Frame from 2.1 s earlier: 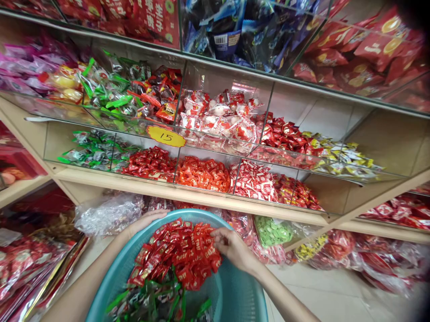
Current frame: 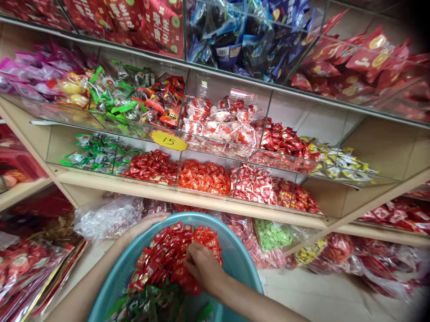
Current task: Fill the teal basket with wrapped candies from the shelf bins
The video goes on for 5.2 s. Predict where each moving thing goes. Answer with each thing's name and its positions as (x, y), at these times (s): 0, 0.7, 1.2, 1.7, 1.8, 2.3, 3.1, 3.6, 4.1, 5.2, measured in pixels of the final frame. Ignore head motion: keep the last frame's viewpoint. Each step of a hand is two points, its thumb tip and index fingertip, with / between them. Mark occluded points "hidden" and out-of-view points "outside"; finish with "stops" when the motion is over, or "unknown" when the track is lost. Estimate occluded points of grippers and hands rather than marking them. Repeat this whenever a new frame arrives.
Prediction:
orange-red wrapped candy: hidden hidden (220, 193) (213, 233) (212, 232) hidden hidden hidden hidden hidden
orange-red wrapped candy: hidden hidden hidden hidden hidden hidden (218, 178) (216, 190) (198, 237) hidden
right hand: (190, 264)/(187, 264) (216, 188)/(209, 190) (221, 193)/(217, 196) (217, 234)/(214, 237) (215, 233)/(213, 236) (216, 200)/(213, 203) (221, 185)/(219, 188) (215, 192)/(213, 195) (201, 242)/(199, 247) (199, 182)/(207, 186)

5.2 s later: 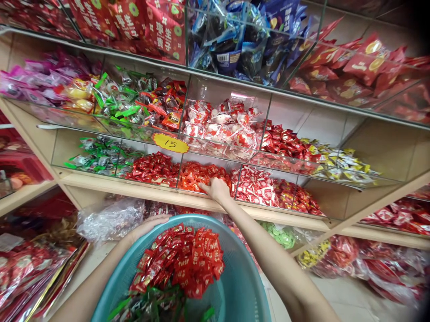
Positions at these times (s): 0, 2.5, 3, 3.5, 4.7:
right hand: (200, 184)/(209, 188) (229, 240)/(225, 240) (225, 242)/(220, 239) (235, 232)/(229, 228) (230, 203)/(229, 208)

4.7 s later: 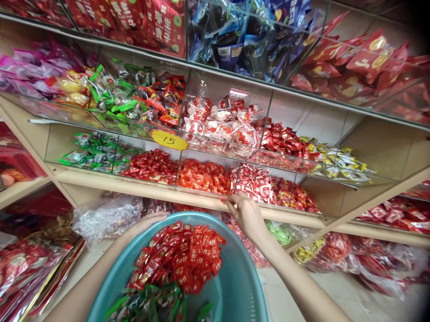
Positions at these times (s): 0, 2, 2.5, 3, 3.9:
orange-red wrapped candy: (224, 200) (224, 244) (222, 244) hidden hidden
right hand: (229, 201)/(228, 206) (232, 249)/(227, 245) (231, 249)/(226, 245) (226, 248)/(224, 241) (210, 182)/(214, 183)

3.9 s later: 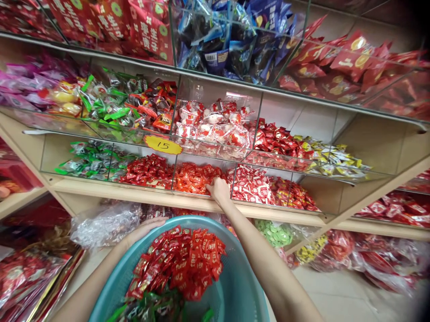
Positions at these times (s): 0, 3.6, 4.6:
right hand: (207, 185)/(211, 186) (221, 209)/(223, 214) (217, 182)/(212, 180)

